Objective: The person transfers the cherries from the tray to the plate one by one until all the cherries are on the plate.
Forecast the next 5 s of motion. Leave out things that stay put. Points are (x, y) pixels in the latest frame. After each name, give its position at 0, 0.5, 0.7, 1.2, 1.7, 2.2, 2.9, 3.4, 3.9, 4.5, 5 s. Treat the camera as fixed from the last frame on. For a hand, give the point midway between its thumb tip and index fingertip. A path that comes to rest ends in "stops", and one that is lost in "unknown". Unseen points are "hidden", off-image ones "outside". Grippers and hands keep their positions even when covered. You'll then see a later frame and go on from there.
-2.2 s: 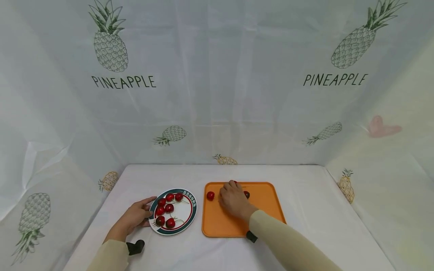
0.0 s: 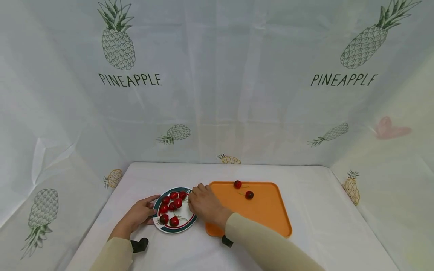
red cherry: (178, 203) (180, 207) (179, 209) stops
right hand: (190, 206) (192, 209) (192, 210) (193, 211) (193, 210) (199, 204) (238, 189) (255, 185) (251, 188) stops

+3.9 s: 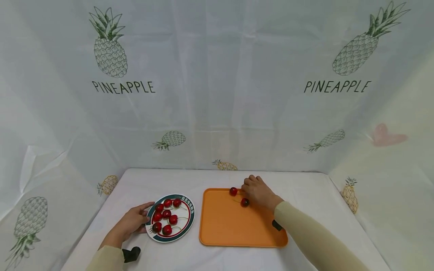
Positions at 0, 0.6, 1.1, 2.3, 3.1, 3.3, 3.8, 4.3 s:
red cherry: (233, 191) (233, 191) (234, 192) (215, 191) (188, 201) (182, 203) (176, 204) (177, 208)
right hand: (246, 195) (246, 197) (248, 196) (229, 197) (201, 207) (194, 209) (187, 213) (188, 216)

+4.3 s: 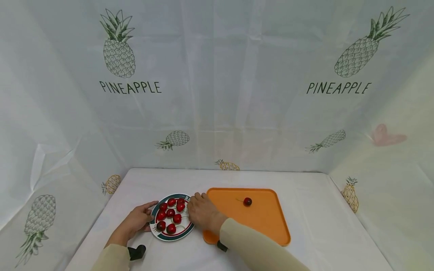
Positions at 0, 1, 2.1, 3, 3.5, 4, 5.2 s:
right hand: (192, 215) (198, 209) (239, 205) (249, 218) (256, 214) (254, 216) (260, 214)

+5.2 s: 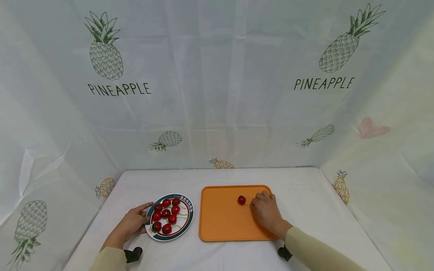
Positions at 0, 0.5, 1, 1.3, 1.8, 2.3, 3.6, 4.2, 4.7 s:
dark red cherry: (241, 200) (227, 195) (205, 196) (194, 197) (182, 199) (178, 213) (179, 222) stops
right hand: (254, 210) (241, 205) (219, 204) (208, 203) (194, 204) (190, 215) (189, 216) (188, 217) (189, 213)

